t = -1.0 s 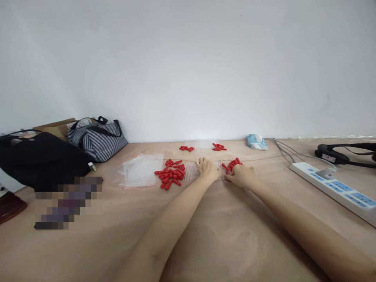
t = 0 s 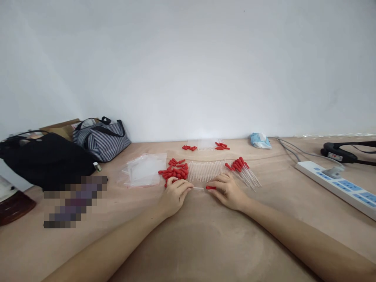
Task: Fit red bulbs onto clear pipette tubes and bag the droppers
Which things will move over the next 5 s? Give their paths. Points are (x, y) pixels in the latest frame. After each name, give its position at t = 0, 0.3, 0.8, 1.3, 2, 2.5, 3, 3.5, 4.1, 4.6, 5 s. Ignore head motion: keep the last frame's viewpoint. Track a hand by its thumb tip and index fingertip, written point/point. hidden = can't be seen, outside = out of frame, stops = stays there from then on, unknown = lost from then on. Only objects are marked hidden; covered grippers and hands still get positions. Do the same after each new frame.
red rubber bulb: (210, 188) (209, 190) (210, 190) (211, 192) (213, 191) (210, 192) (210, 192) (215, 185) (251, 157) hidden hidden
left hand: (189, 187)/(194, 189) (190, 189)/(196, 190) (190, 190)/(197, 190) (189, 191)/(201, 191) (192, 192)/(199, 192) (198, 191)/(200, 193) (198, 191)/(202, 194) (201, 194)/(202, 184) (197, 191)/(199, 183) (206, 174)/(203, 172) (226, 170)/(218, 170)
right hand: (210, 191)/(206, 189) (209, 194)/(204, 191) (209, 194)/(205, 193) (211, 195)/(207, 196) (209, 195)/(207, 193) (208, 193)/(206, 192) (206, 194)/(205, 193) (212, 189)/(210, 187) (248, 158)/(244, 153) (234, 168)/(233, 168) (233, 168)/(231, 170)

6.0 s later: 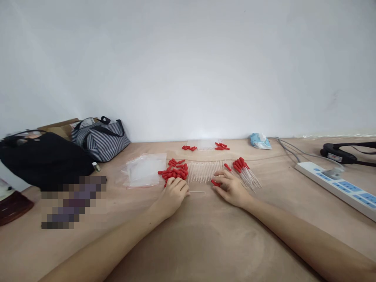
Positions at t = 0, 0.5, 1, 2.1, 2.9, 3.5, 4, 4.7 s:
clear pipette tube: (196, 192) (199, 190) (202, 189) (202, 192) (203, 190) (212, 172) hidden hidden
red rubber bulb: (216, 183) (212, 187) (210, 188) (211, 192) (214, 190) (225, 159) (234, 162) hidden
left hand: (190, 192)/(186, 195) (198, 189)/(195, 191) (199, 189)/(197, 192) (200, 192)/(198, 198) (199, 191)/(199, 195) (202, 192)/(202, 180) (200, 191)/(201, 188) (195, 188)/(196, 188)
right hand: (216, 187)/(212, 183) (213, 189)/(207, 187) (211, 192)/(206, 191) (207, 196)/(207, 197) (210, 193)/(210, 193) (220, 163)/(218, 160) (233, 165)/(235, 164) (233, 167)/(233, 168)

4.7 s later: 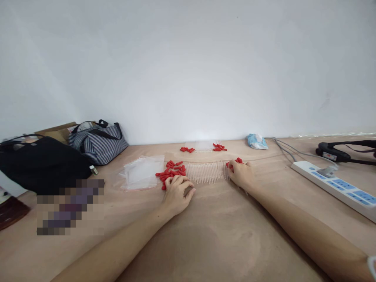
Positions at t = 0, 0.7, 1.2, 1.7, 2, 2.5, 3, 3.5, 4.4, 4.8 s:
clear dropper with red bulb: hidden (274, 178) (264, 175) (255, 173) (251, 171) hidden hidden hidden hidden hidden
clear pipette tube: hidden hidden hidden hidden hidden hidden hidden hidden (217, 171) (209, 171)
left hand: (193, 190)/(194, 190) (193, 190)/(193, 191) (193, 191)/(194, 192) (193, 191)/(194, 192) (193, 191)/(193, 192) (193, 191)/(194, 192) (191, 189)/(192, 190) (192, 190)/(192, 190) (185, 176)/(184, 174) (184, 172)/(186, 171)
right hand: (230, 168)/(231, 169) (238, 164)/(238, 163) unknown

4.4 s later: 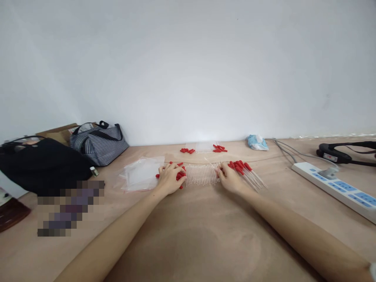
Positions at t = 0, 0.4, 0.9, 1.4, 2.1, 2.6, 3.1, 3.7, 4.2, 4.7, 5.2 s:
clear pipette tube: (218, 172) (209, 172) (213, 176) (207, 188) (205, 192) (204, 195) (203, 196) (206, 193) (241, 169) hidden hidden
red rubber bulb: hidden (179, 174) (192, 197) (192, 188) (194, 192) (194, 196) (195, 196) (195, 191) (237, 160) (228, 166) hidden
left hand: (185, 177)/(185, 175) (185, 173)/(187, 172) (189, 202)/(195, 193) (193, 190)/(195, 191) (197, 193)/(198, 197) (197, 196)/(198, 200) (197, 196)/(198, 201) (194, 193)/(196, 187) (184, 186)/(184, 181) stops
right hand: (217, 169)/(218, 174) (218, 177)/(213, 176) (221, 184)/(213, 178) (214, 189)/(209, 191) (213, 194)/(205, 193) (213, 196)/(210, 199) (210, 196)/(209, 200) (212, 193)/(211, 194) (241, 169)/(242, 166) (236, 171)/(240, 170) (237, 168)/(240, 173)

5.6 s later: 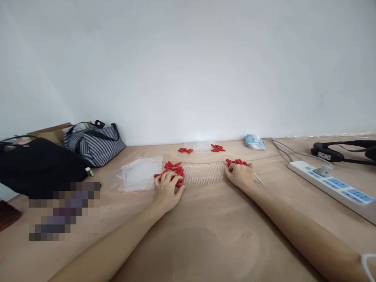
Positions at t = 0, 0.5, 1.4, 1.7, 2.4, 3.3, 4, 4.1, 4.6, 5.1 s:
clear pipette tube: hidden (223, 169) (202, 190) (202, 190) (203, 195) (201, 197) (217, 176) (224, 172) hidden hidden
red rubber bulb: hidden (175, 181) (194, 194) (192, 190) (193, 195) (193, 198) (207, 171) (218, 167) (227, 165) hidden
left hand: (182, 186)/(183, 181) (178, 181)/(179, 181) (194, 194)/(196, 196) (194, 192)/(194, 192) (196, 196)/(196, 199) (197, 198)/(198, 201) (190, 191)/(190, 180) (186, 188)/(187, 180) (183, 187)/(183, 181) (182, 183)/(179, 180)
right hand: (228, 168)/(231, 173) (226, 171)/(229, 175) (211, 192)/(205, 191) (211, 192)/(204, 191) (211, 194)/(207, 197) (207, 197)/(205, 201) (216, 182)/(215, 184) (225, 174)/(222, 172) (227, 171)/(227, 173) (226, 169)/(229, 173)

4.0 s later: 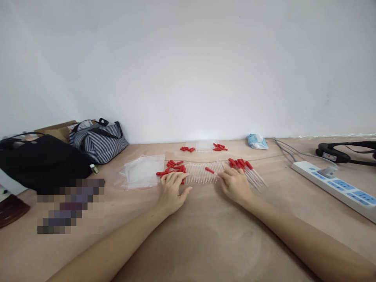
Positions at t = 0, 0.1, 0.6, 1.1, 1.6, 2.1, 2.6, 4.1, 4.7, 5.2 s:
clear pipette tube: (219, 175) (226, 172) hidden hidden hidden hidden hidden hidden hidden hidden
red rubber bulb: (209, 170) (220, 166) (229, 164) hidden hidden hidden hidden hidden hidden hidden
clear pipette tube: hidden hidden hidden hidden hidden (207, 191) (203, 193) (205, 196) (204, 199) (205, 191)
red rubber bulb: hidden hidden hidden hidden (176, 174) (189, 193) (189, 192) (193, 197) (193, 201) (192, 188)
left hand: (192, 190)/(192, 179) (188, 187)/(188, 178) (185, 185)/(185, 180) (184, 181)/(181, 178) (181, 181)/(182, 182) (192, 194)/(194, 194) (193, 193)/(193, 194) (198, 197)/(198, 200) (200, 201)/(199, 204) (192, 191)/(195, 185)
right hand: (217, 181)/(216, 183) (227, 174)/(224, 172) (229, 171)/(229, 173) (228, 169)/(230, 173) (233, 170)/(232, 172) (218, 189)/(221, 191) (205, 195)/(210, 192) (210, 194)/(212, 198) (207, 198)/(207, 204) (211, 191)/(209, 192)

